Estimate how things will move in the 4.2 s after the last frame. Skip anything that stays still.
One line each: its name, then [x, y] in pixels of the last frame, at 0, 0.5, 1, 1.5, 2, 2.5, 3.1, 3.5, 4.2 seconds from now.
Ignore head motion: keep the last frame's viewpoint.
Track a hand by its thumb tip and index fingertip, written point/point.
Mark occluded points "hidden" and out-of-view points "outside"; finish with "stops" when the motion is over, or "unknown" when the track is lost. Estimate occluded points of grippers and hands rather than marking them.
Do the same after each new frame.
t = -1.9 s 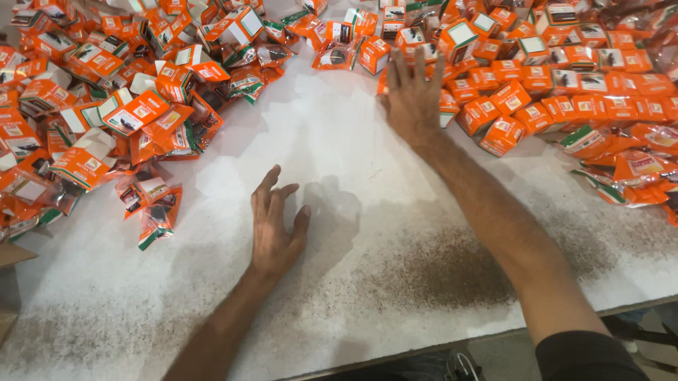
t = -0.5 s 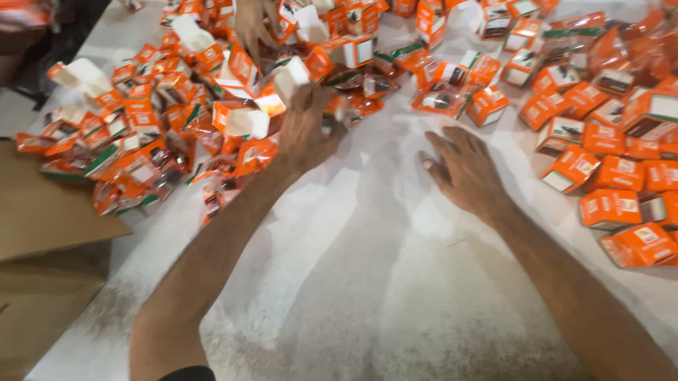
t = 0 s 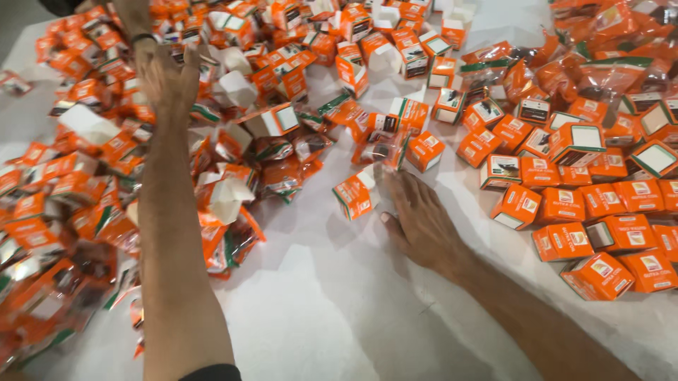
small orange carton: [355, 196] [372, 233] [415, 293] [415, 293] [415, 293] [417, 317] outside outside outside
orange and green plastic packet: hidden hidden hidden hidden hidden [363, 334] [359, 336] outside outside
left hand: [210, 37]/[177, 34] [342, 127]/[341, 111] [466, 71]/[450, 24] [359, 175]/[357, 148] outside/[369, 375] outside/[345, 349] [360, 372]/[361, 332] outside outside
right hand: [384, 217]/[388, 171] [411, 197]/[436, 156] [423, 198]/[440, 160] [440, 203]/[439, 169] [402, 237]/[391, 202] [416, 369]/[427, 327] outside outside outside

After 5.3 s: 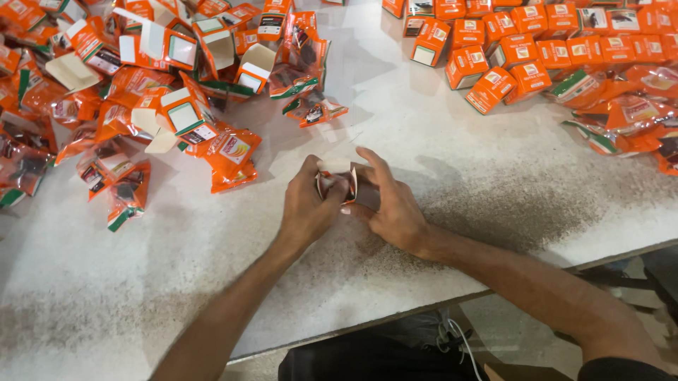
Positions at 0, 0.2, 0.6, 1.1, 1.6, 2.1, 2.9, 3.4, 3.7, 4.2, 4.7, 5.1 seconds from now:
small orange carton: [347, 188] [338, 183] [343, 189] [345, 188] [345, 185] [414, 86] [437, 64] stops
small orange carton: [188, 114] [188, 114] [188, 114] [188, 114] [188, 114] [190, 107] [340, 188] [363, 184] [359, 187] [336, 188] stops
orange and green plastic packet: [232, 149] [232, 149] [232, 149] [232, 149] [232, 149] [232, 149] [232, 143] [345, 184] [349, 191] hidden hidden hidden
left hand: [341, 182]/[330, 178] [339, 183]/[332, 172] [337, 177]/[335, 180] [341, 198]/[339, 179] [339, 213]/[338, 197] [238, 133]/[186, 100] [238, 132]/[226, 116] [342, 205]/[343, 179] [346, 189]/[340, 177] [333, 176]/[329, 174] [332, 184]/[336, 174] [339, 207]/[339, 186]
right hand: [345, 211]/[356, 155] [349, 212]/[343, 170] [358, 206]/[346, 181] [357, 205]/[354, 168] [359, 206]/[348, 192] [372, 156]/[390, 112] [343, 210]/[337, 171] [357, 206]/[345, 177] [348, 209]/[344, 170] [350, 212]/[344, 180] [352, 209]/[347, 187] [349, 207]/[355, 178]

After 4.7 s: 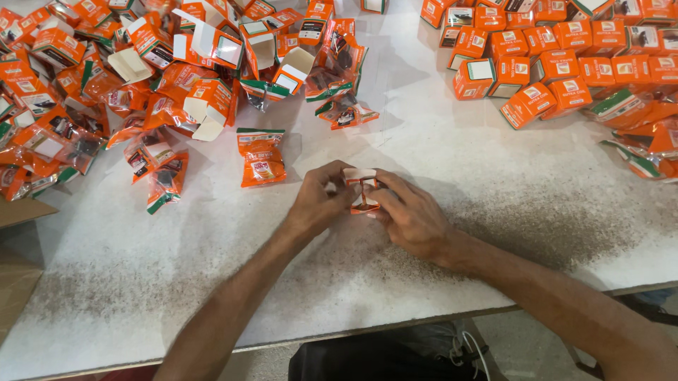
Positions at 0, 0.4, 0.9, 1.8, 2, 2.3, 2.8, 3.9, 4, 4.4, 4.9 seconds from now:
small orange carton: [362, 193] [366, 194] [374, 176] hidden hidden hidden hidden hidden hidden hidden hidden
small orange carton: [210, 106] [210, 106] [210, 106] [370, 188] [379, 184] [382, 191] [367, 189] [369, 193] stops
orange and green plastic packet: [261, 158] [261, 158] [261, 158] [272, 148] [298, 170] [367, 192] [365, 183] hidden hidden hidden hidden
left hand: [358, 188]/[362, 179] [363, 211]/[365, 190] [341, 208]/[349, 185] [283, 155]/[266, 137] [300, 184]/[295, 170] [358, 210]/[367, 190] [366, 185]/[352, 164] [361, 212]/[364, 186] [362, 206]/[363, 185] [362, 208]/[361, 197] [367, 226]/[361, 213]
right hand: [375, 214]/[373, 192] [373, 212]/[382, 185] [392, 191]/[389, 174] [370, 208]/[369, 167] [375, 206]/[376, 165] [380, 209]/[377, 175] [367, 214]/[377, 164] [373, 209]/[383, 172] [373, 209]/[380, 174] [374, 212]/[373, 188] [384, 218]/[373, 204]

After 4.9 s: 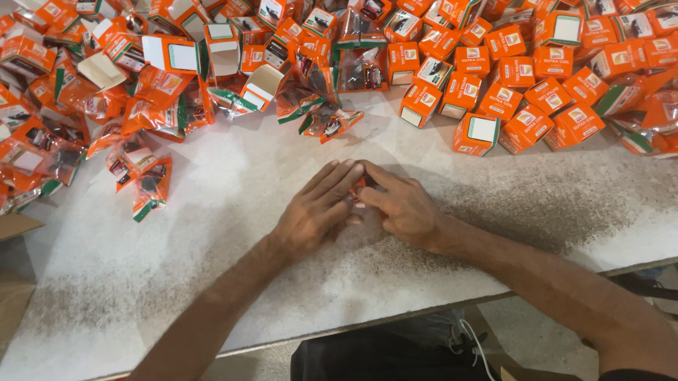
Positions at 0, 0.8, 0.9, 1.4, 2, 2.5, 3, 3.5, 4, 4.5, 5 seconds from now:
small orange carton: [262, 87] [394, 137] [382, 144] [365, 176] [367, 180] [346, 180] [350, 182] [350, 180] [352, 184] [355, 175] hidden
small orange carton: [224, 49] [224, 49] [224, 49] [224, 49] [224, 49] [224, 49] [224, 49] [224, 49] [224, 49] [224, 49] [370, 154]
orange and green plastic packet: [329, 122] [348, 126] [344, 121] [346, 187] [360, 180] [346, 181] hidden hidden hidden hidden hidden
left hand: [358, 219]/[350, 207] [340, 156]/[357, 119] [328, 148]/[351, 116] [336, 195]/[335, 186] [352, 171]/[344, 145] [343, 172]/[350, 164] [350, 181]/[350, 161] [352, 195]/[352, 179] [341, 209]/[349, 196] [315, 170]/[309, 140] [319, 124]/[328, 109]
right hand: [375, 209]/[363, 196] [382, 164]/[393, 128] [380, 171]/[389, 131] [369, 199]/[367, 159] [361, 204]/[362, 160] [372, 200]/[353, 166] [366, 197]/[368, 177] [362, 198]/[373, 170] [373, 205]/[366, 192] [390, 183]/[376, 178] [365, 171]/[382, 111]

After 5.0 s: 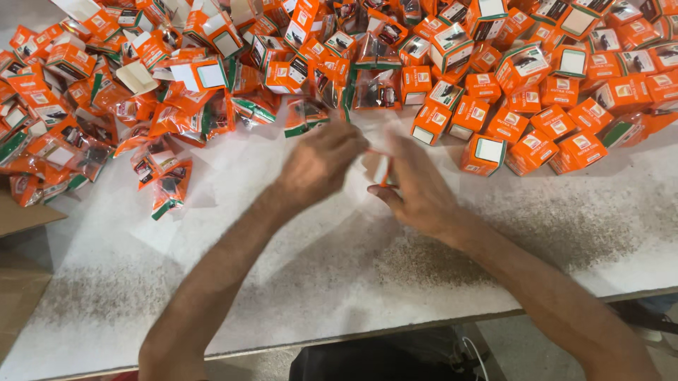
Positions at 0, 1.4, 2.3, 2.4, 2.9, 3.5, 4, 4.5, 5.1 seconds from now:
small orange carton: [379, 169] [364, 188] [357, 185] [356, 185] [367, 186] [357, 187] hidden hidden hidden
small orange carton: hidden hidden hidden hidden hidden hidden hidden [399, 148] [383, 180]
orange and green plastic packet: [305, 117] [354, 186] [349, 182] hidden hidden hidden hidden hidden hidden
orange and green plastic packet: [334, 92] [334, 92] [334, 92] [334, 92] [334, 92] [334, 92] [334, 92] [332, 83] [350, 180]
left hand: [333, 139]/[343, 126] [366, 195]/[359, 181] [357, 181]/[349, 173] [352, 188]/[350, 177] [356, 191]/[360, 169] [358, 221]/[358, 198] [297, 97]/[283, 41] [341, 143]/[360, 100] [330, 178]/[331, 165]
right hand: [374, 185]/[393, 130] [368, 211]/[363, 172] [370, 206]/[364, 168] [377, 204]/[361, 172] [379, 203]/[374, 176] [377, 211]/[364, 196] [385, 176]/[396, 140] [382, 178]/[390, 148] [373, 204]/[378, 164]

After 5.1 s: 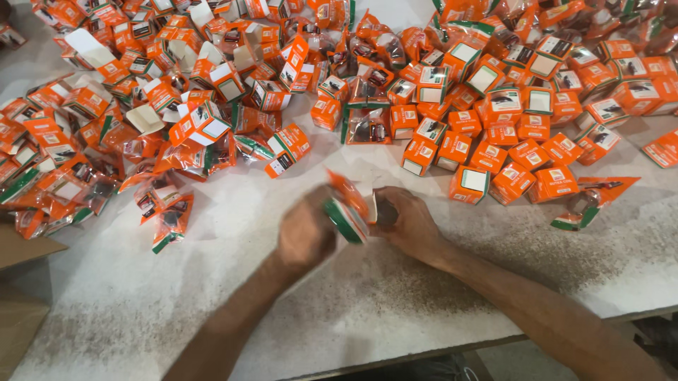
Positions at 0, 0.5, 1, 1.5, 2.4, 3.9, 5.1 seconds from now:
small orange carton: [377, 208] [367, 211] [360, 210] [358, 214] [360, 218] hidden hidden
small orange carton: [287, 149] [287, 149] [287, 149] [287, 149] [287, 149] [366, 217] [354, 214]
orange and green plastic packet: [367, 124] [367, 124] [367, 124] [367, 124] [367, 124] [367, 124] [354, 216]
left hand: [327, 207]/[328, 194] [356, 217]/[357, 197] [354, 207]/[336, 180] [360, 208]/[351, 201] [357, 230]/[358, 207] [350, 195]/[365, 172] [351, 224]/[352, 208]
right hand: [369, 231]/[372, 193] [362, 235]/[365, 195] [359, 236]/[368, 195] [367, 235]/[362, 199] [369, 236]/[373, 208] [384, 202]/[367, 184] [356, 239]/[359, 200]

